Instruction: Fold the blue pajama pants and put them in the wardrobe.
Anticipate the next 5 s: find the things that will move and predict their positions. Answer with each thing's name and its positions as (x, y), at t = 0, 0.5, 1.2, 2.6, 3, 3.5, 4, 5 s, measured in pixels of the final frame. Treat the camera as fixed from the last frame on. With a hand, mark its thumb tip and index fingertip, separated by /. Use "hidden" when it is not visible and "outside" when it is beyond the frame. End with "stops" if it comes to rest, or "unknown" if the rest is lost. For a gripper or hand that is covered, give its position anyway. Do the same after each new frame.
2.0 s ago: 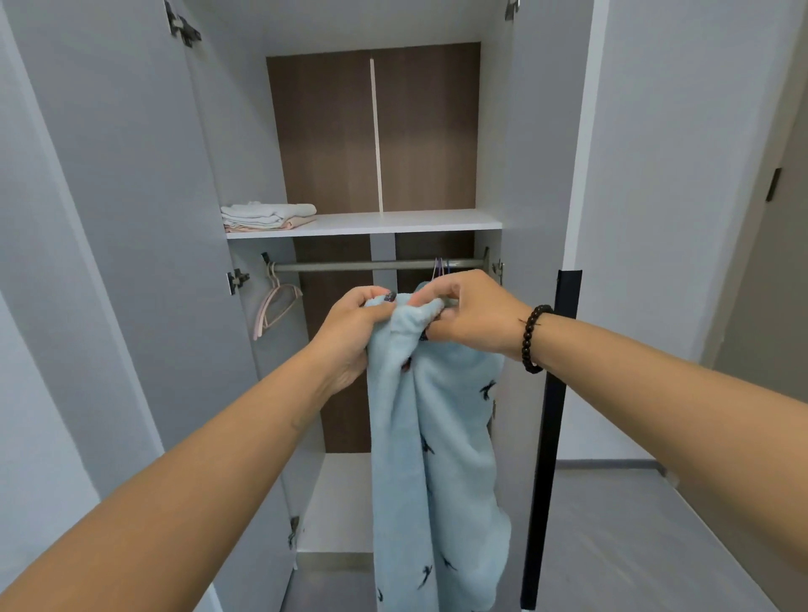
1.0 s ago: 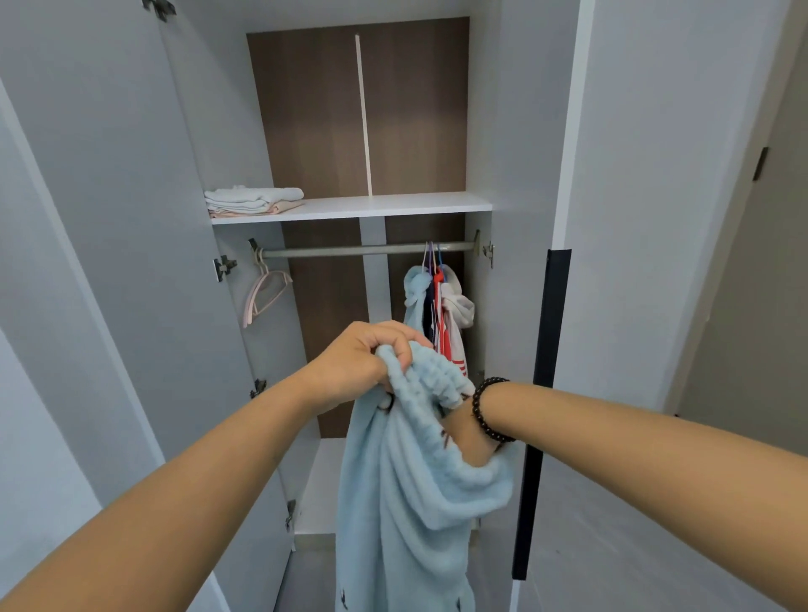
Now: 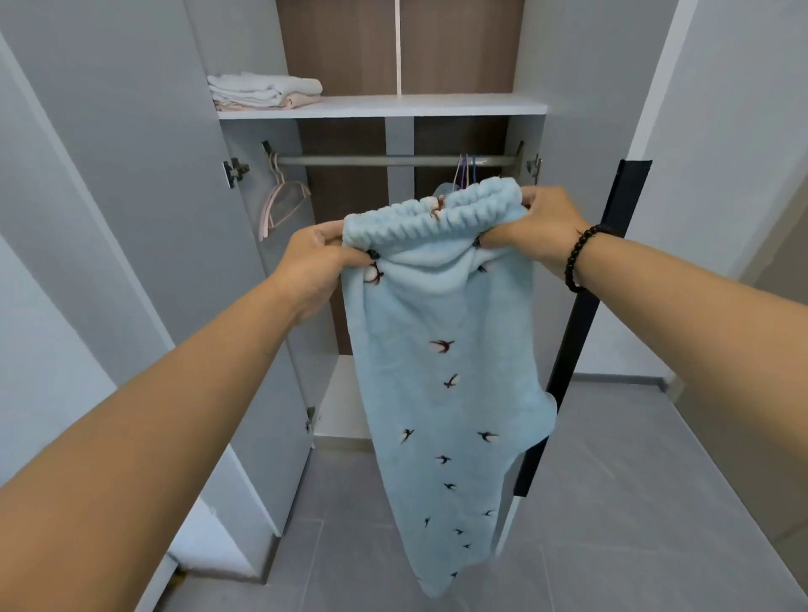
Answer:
light blue fleece pajama pants: (444, 372) (392, 494) outside outside outside outside outside outside
left hand: (368, 269)/(373, 230) (339, 386)/(336, 374) outside outside outside outside outside outside
right hand: (477, 240)/(485, 218) (419, 369)/(433, 354) outside outside outside outside outside outside

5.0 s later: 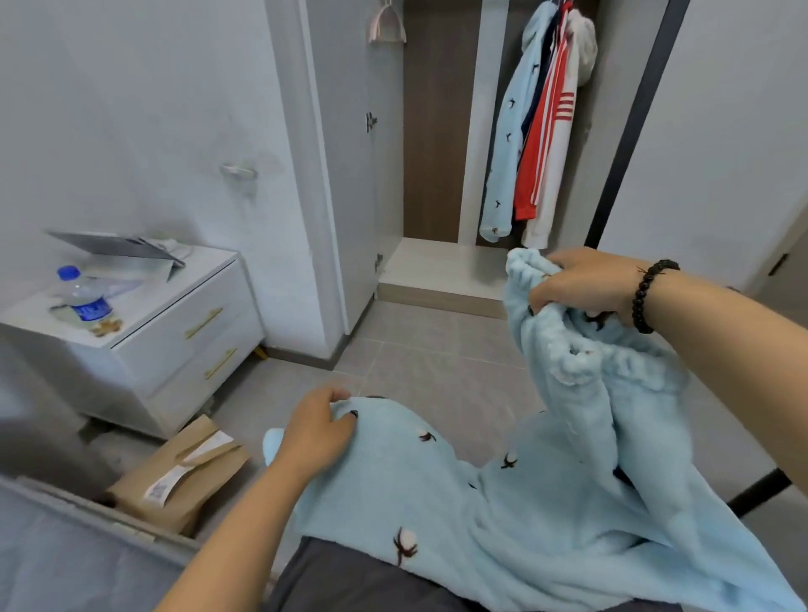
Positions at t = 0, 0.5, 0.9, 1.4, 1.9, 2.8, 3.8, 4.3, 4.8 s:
light blue fleece pajama pants: (518, 511) (570, 383) (581, 130) (443, 11) (434, 102) (452, 124) (483, 117) (451, 68) (411, 87)
left hand: (351, 411)/(352, 395) (584, 281)/(559, 235) outside outside outside outside outside outside outside
right hand: (533, 306)/(540, 306) (596, 194)/(614, 177) outside outside outside outside outside outside outside

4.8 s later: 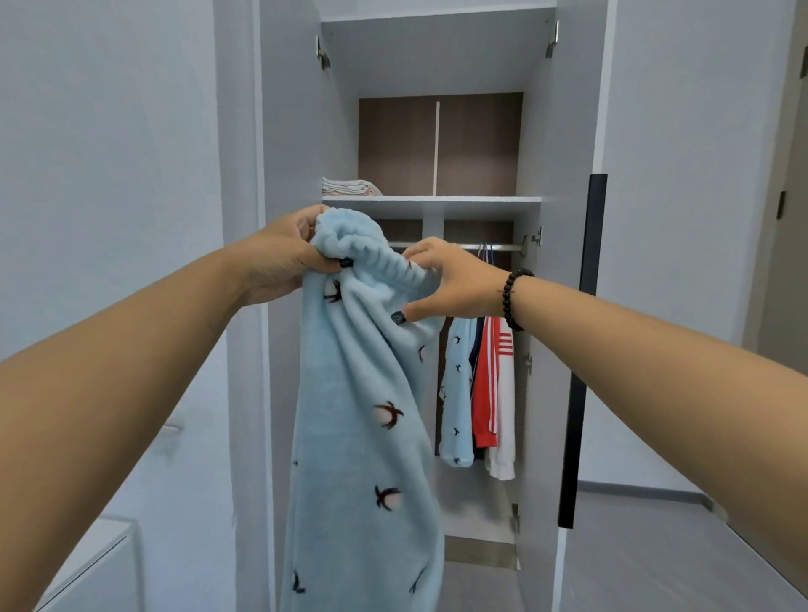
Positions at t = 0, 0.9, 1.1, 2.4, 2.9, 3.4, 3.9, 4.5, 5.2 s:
light blue fleece pajama pants: (366, 429) (284, 430) (281, 419) outside outside outside outside outside outside
left hand: (342, 270)/(358, 233) (208, 290)/(204, 249) (177, 279)/(165, 234) outside outside unknown
right hand: (397, 316)/(400, 292) (328, 306)/(355, 284) (310, 262)/(322, 250) (196, 255)/(187, 244) (768, 356)/(749, 367) outside outside outside outside

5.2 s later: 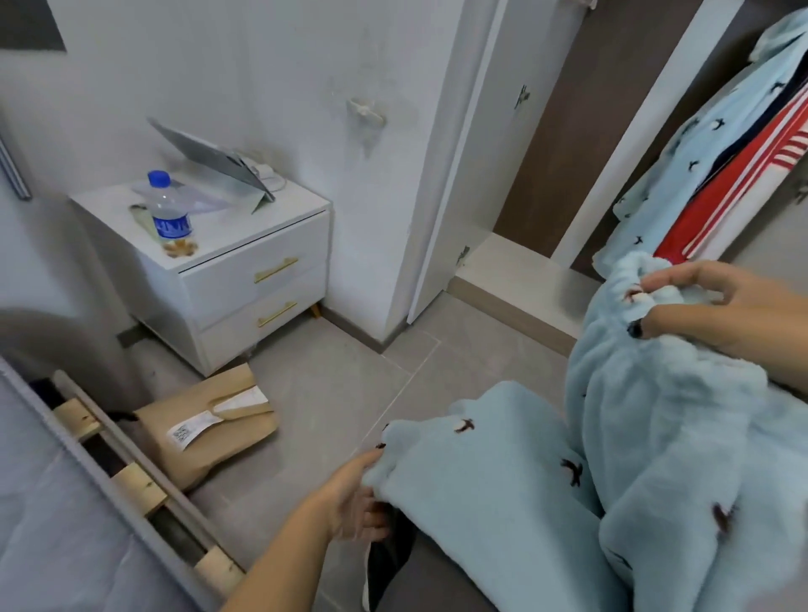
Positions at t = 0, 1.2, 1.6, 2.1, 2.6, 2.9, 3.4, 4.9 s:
light blue fleece pajama pants: (587, 486) (758, 452) outside outside outside outside outside outside
left hand: (400, 456)/(395, 494) (575, 264)/(558, 246) outside unknown
right hand: (635, 324)/(624, 267) outside outside unknown

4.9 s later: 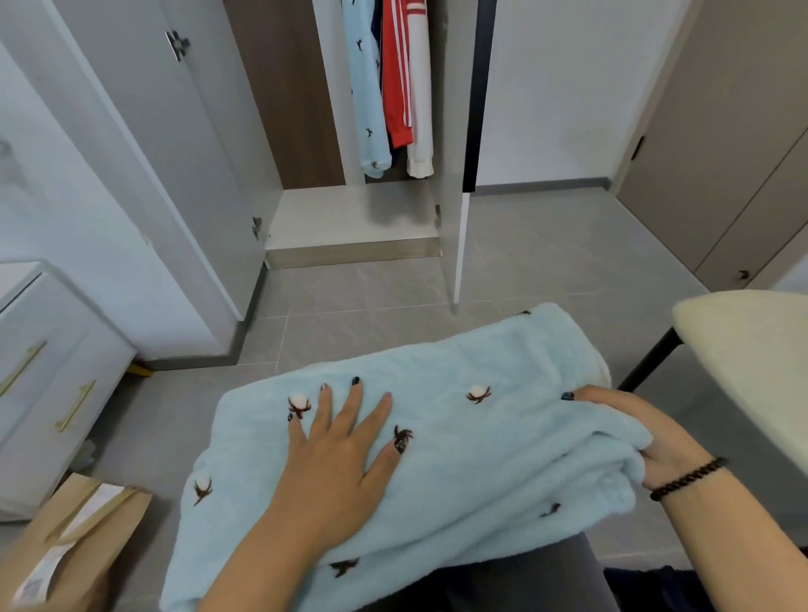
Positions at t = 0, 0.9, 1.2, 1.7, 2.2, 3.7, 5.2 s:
light blue fleece pajama pants: (410, 467) (356, 477) (314, 488) (360, 462) (358, 456) (291, 454) (270, 474)
left hand: (395, 441)/(390, 385) (284, 392)/(343, 381) (160, 428)/(243, 411) (259, 551)/(251, 470) (227, 520)/(222, 492) (213, 476)/(161, 415) (218, 436)/(238, 451)
right hand: (564, 416)/(569, 417) (329, 389)/(363, 312) (273, 386)/(265, 340) (227, 342)/(257, 365) (285, 348)/(306, 349) (337, 364)/(348, 336) (303, 393)/(324, 336)

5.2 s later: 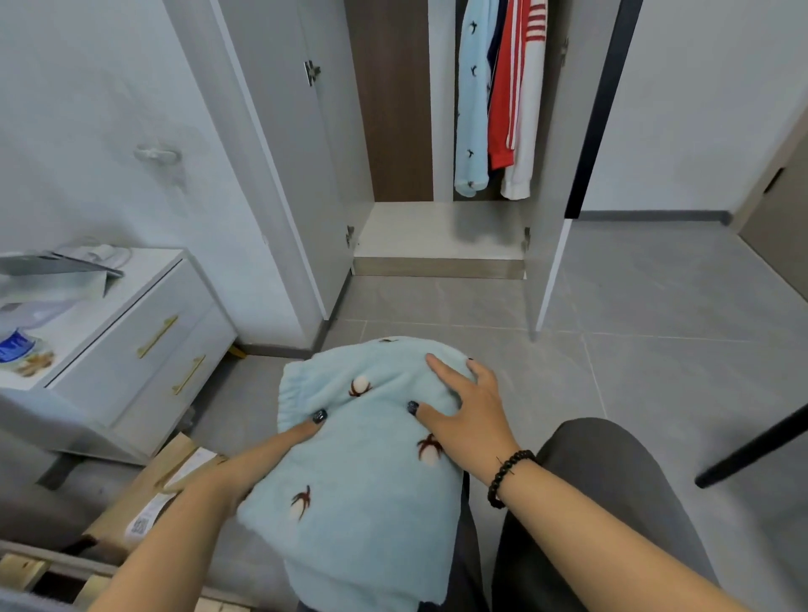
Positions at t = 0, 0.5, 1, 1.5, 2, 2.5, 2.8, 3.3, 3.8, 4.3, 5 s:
light blue fleece pajama pants: (369, 473) (413, 422) (459, 270) outside outside outside outside outside outside outside outside
right hand: (409, 401)/(430, 349) (452, 380)/(445, 392) (496, 245)/(482, 272) outside outside outside outside outside outside outside outside

